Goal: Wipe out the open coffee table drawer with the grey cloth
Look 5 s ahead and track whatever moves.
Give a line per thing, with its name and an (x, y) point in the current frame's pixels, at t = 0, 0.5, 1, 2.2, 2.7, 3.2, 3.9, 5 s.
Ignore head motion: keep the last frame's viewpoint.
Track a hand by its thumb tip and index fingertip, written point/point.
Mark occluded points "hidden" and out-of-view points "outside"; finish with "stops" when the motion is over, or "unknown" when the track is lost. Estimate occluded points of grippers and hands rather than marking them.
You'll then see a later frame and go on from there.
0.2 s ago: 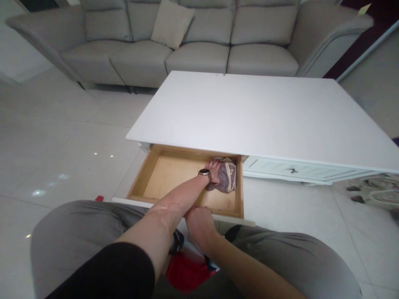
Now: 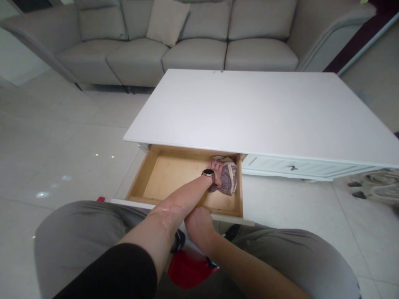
grey cloth with cream trim: (224, 175) (225, 190) (181, 181) hidden hidden (170, 169) hidden (148, 159)
wooden drawer with white front: (186, 184) (185, 183) (192, 187) (185, 183) (190, 183) (194, 184) (192, 186) (191, 186)
left hand: (217, 188)/(223, 164) (213, 207)/(225, 179) (165, 197)/(179, 170) unknown

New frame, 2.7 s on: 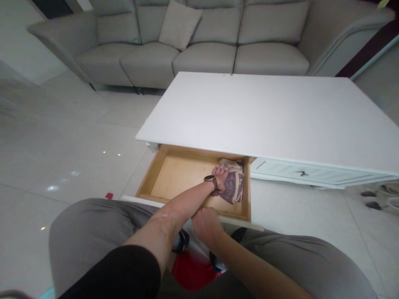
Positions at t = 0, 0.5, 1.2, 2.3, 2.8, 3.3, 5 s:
grey cloth with cream trim: hidden (178, 169) hidden (158, 159) (140, 173) (124, 191) (244, 220)

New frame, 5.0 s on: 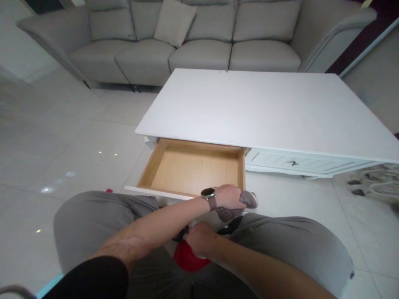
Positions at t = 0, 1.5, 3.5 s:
grey cloth with cream trim: (239, 203) (234, 185) (224, 170)
wooden drawer with white front: (195, 174) (197, 166) (199, 157)
left hand: (247, 206)/(238, 202) (242, 196)/(237, 182) (225, 181)/(226, 168)

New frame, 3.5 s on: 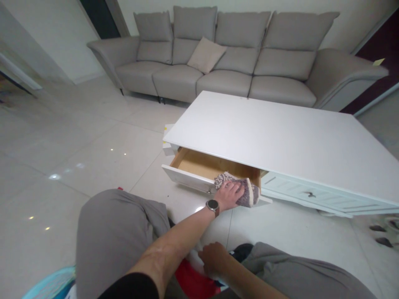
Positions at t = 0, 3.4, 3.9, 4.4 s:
grey cloth with cream trim: (240, 189) (220, 201) (183, 182) (179, 178)
left hand: (241, 201)/(243, 188) (218, 196)/(216, 195) (179, 178)/(181, 176) (179, 171)/(175, 170)
right hand: (206, 268)/(203, 262) (215, 229)/(211, 222) (213, 226)/(209, 222) (233, 195)/(233, 181)

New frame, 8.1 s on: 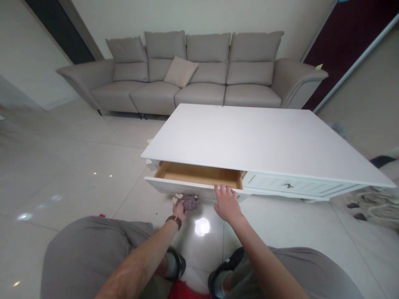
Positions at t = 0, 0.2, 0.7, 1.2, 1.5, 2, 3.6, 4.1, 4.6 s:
grey cloth with cream trim: (187, 202) (159, 195) (183, 198) (210, 202) (210, 200) (208, 200) (204, 208) (184, 201) (199, 203)
left hand: (186, 199)/(183, 198) (159, 192)/(153, 191) unknown

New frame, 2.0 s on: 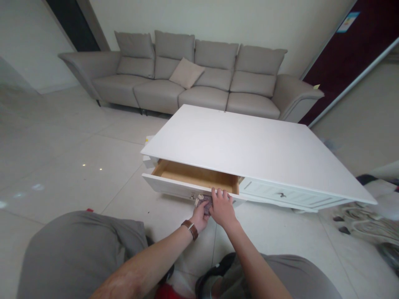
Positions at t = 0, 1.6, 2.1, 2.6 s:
grey cloth with cream trim: (204, 203) (199, 210) (179, 202) (194, 205)
left hand: (210, 200)/(208, 201) (200, 206)/(195, 201) (176, 198)/(172, 195) (192, 201)/(188, 199)

